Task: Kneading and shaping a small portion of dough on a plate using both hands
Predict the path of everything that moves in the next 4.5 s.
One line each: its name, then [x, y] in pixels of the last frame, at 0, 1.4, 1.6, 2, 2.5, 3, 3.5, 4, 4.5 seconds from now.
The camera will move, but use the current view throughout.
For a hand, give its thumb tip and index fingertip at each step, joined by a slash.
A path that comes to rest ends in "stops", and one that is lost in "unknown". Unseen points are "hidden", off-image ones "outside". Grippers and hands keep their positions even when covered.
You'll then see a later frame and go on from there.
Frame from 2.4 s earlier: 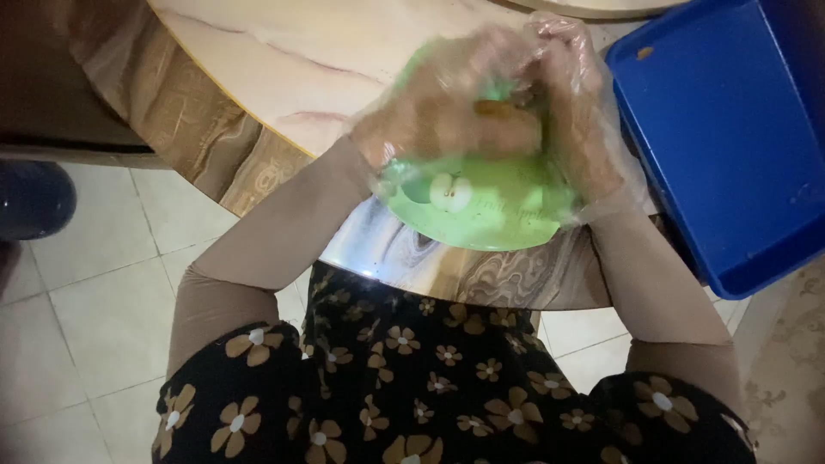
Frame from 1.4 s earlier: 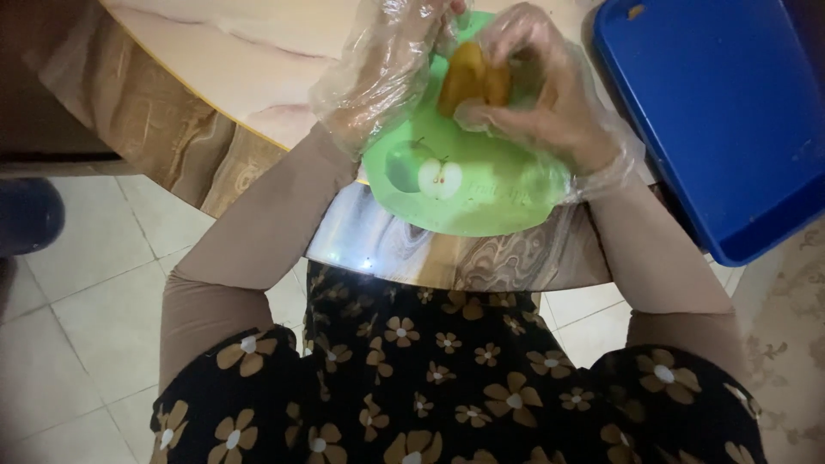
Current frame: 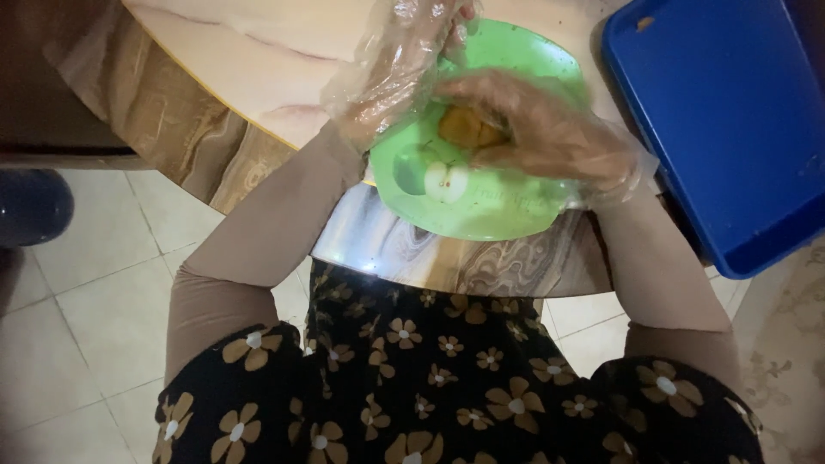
orange-brown lump of dough: [472, 126] [494, 113] [501, 120] [501, 122] hidden hidden hidden hidden [492, 140]
left hand: outside/[473, 17] [500, 163]/[547, 88] [508, 154]/[519, 111] [522, 136]/[517, 111] [512, 184]/[546, 137] [519, 155]/[506, 142] [519, 115]/[500, 125] [504, 147]/[521, 123] [512, 134]/[508, 122]
right hand: [472, 160]/[438, 88] [512, 65]/[504, 70] [506, 64]/[505, 78] [512, 58]/[499, 67] [507, 58]/[507, 83] [515, 55]/[504, 73] [523, 48]/[508, 79] [517, 57]/[509, 78] [506, 63]/[499, 78]

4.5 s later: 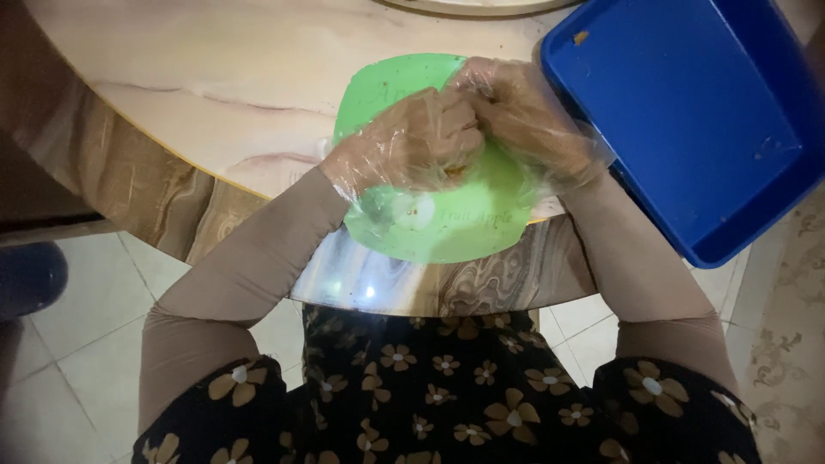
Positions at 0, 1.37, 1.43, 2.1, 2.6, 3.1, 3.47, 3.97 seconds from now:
orange-brown lump of dough: [454, 165] hidden hidden hidden hidden hidden hidden [482, 151]
left hand: [472, 157]/[466, 146] [483, 192]/[488, 159] [485, 186]/[494, 155] [486, 160]/[483, 157] [459, 190]/[443, 173] [471, 212]/[490, 150] [480, 159]/[468, 161] [492, 152]/[486, 165]
right hand: [446, 98]/[442, 112] [457, 112]/[454, 113] [462, 102]/[470, 105] [450, 78]/[457, 99] [456, 81]/[457, 101] [450, 80]/[463, 107] [456, 81]/[458, 98] [472, 103]/[441, 109]

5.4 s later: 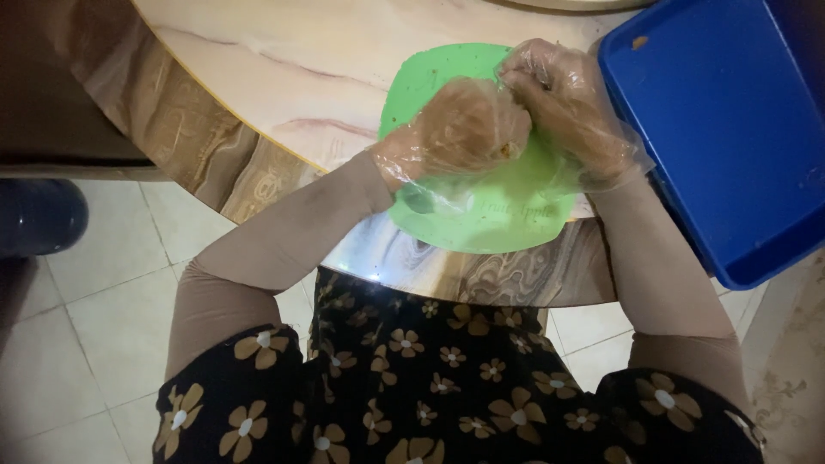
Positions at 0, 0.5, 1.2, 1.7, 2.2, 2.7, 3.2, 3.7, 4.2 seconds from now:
orange-brown lump of dough: [500, 146] hidden hidden [491, 150] [503, 143] [505, 156] [508, 167] stops
left hand: [513, 114]/[493, 122] [460, 125]/[482, 122] [512, 99]/[491, 137] [519, 128]/[488, 147] [525, 123]/[536, 103] [531, 178]/[517, 169] [537, 192]/[511, 160] [535, 165]/[532, 152] [524, 164]/[510, 154]
right hand: [501, 69]/[499, 84] [497, 65]/[497, 81] [501, 70]/[498, 89] [499, 70]/[502, 91] [509, 84]/[493, 78] [499, 68]/[506, 92] stops

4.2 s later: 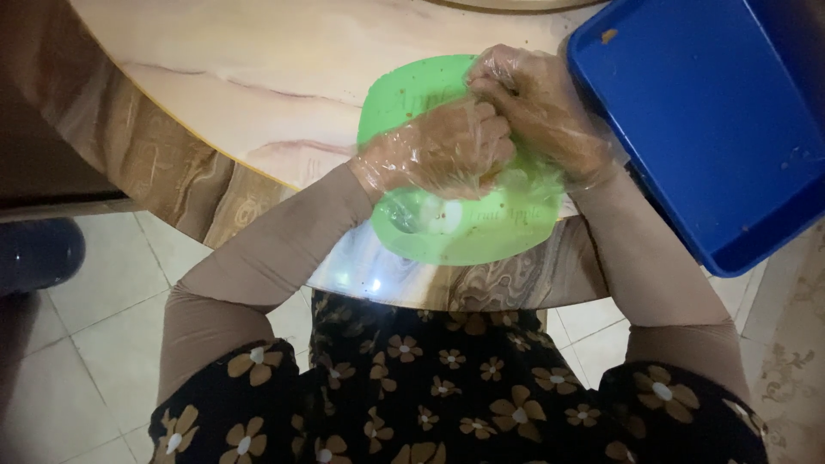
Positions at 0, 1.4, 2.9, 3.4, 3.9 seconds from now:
orange-brown lump of dough: [487, 170] [413, 147] [417, 158] [437, 163] [419, 166]
left hand: [503, 167]/[488, 158] [392, 48]/[407, 35] [381, 10]/[393, 52] [383, 13]/[400, 41] [386, 13]/[403, 50]
right hand: [467, 78]/[475, 96] [392, 146]/[392, 130] [380, 166]/[386, 150] [434, 155]/[435, 154] [383, 181]/[421, 170]

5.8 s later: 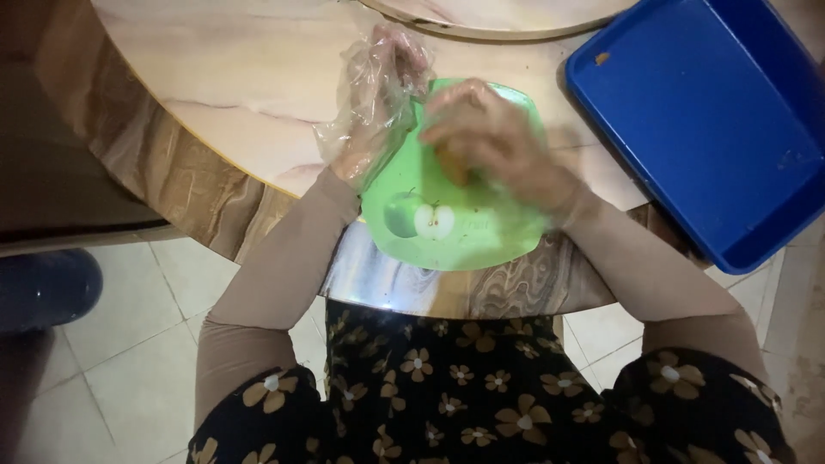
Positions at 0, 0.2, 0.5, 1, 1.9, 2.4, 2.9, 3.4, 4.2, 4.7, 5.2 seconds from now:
orange-brown lump of dough: [454, 160] [450, 163] [444, 167] [437, 173] [448, 192] [434, 173] [426, 150] [418, 176] [435, 161] [427, 192] [437, 175]
left hand: [379, 31]/[398, 51] [391, 26]/[415, 65] [392, 32]/[416, 63] [394, 32]/[420, 67] [395, 26]/[419, 67] [393, 25]/[423, 69] [385, 21]/[416, 70] [379, 22]/[414, 64] [391, 21]/[423, 65] [390, 17]/[426, 75] [539, 156]/[535, 149]
right hand: [450, 156]/[442, 169] [439, 168]/[419, 152] [409, 206]/[430, 171] [408, 168]/[429, 165] [414, 223]/[433, 198] [405, 168]/[414, 170] [412, 165]/[422, 152] [405, 191]/[399, 152] [430, 201]/[422, 151] [414, 186]/[412, 179] [536, 93]/[526, 14]

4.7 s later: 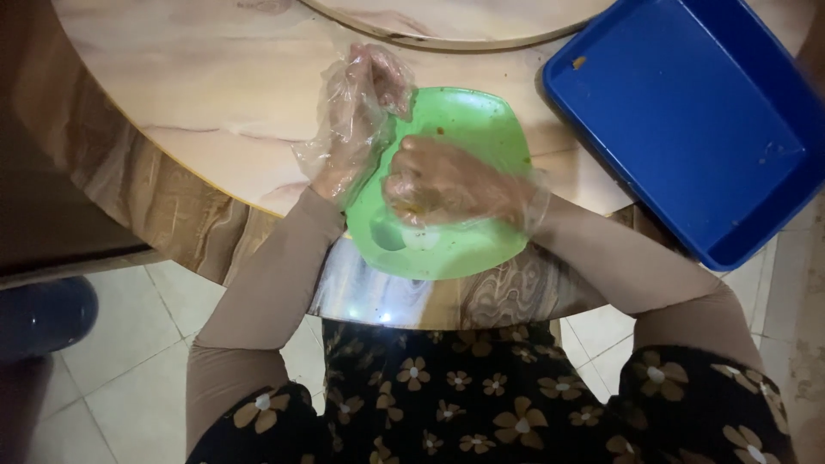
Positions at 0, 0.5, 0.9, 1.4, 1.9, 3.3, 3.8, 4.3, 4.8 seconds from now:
orange-brown lump of dough: [412, 206] [421, 189] [428, 174] hidden hidden [462, 185] [454, 166] [459, 170] [463, 173]
left hand: [358, 43]/[400, 95] [518, 168]/[514, 160] [468, 168]/[487, 159] [481, 227]/[471, 185] [465, 173]/[456, 188] [474, 178]/[461, 174] [456, 150]/[472, 127] [493, 176]/[489, 155] [462, 172]/[455, 169]
right hand: [398, 202]/[395, 195] [504, 112]/[491, 34] [533, 156]/[497, 39] [456, 90]/[447, 75] [458, 96]/[443, 83] [447, 103]/[439, 80] [481, 127]/[448, 81] [462, 102]/[452, 77] [449, 105]/[441, 84]

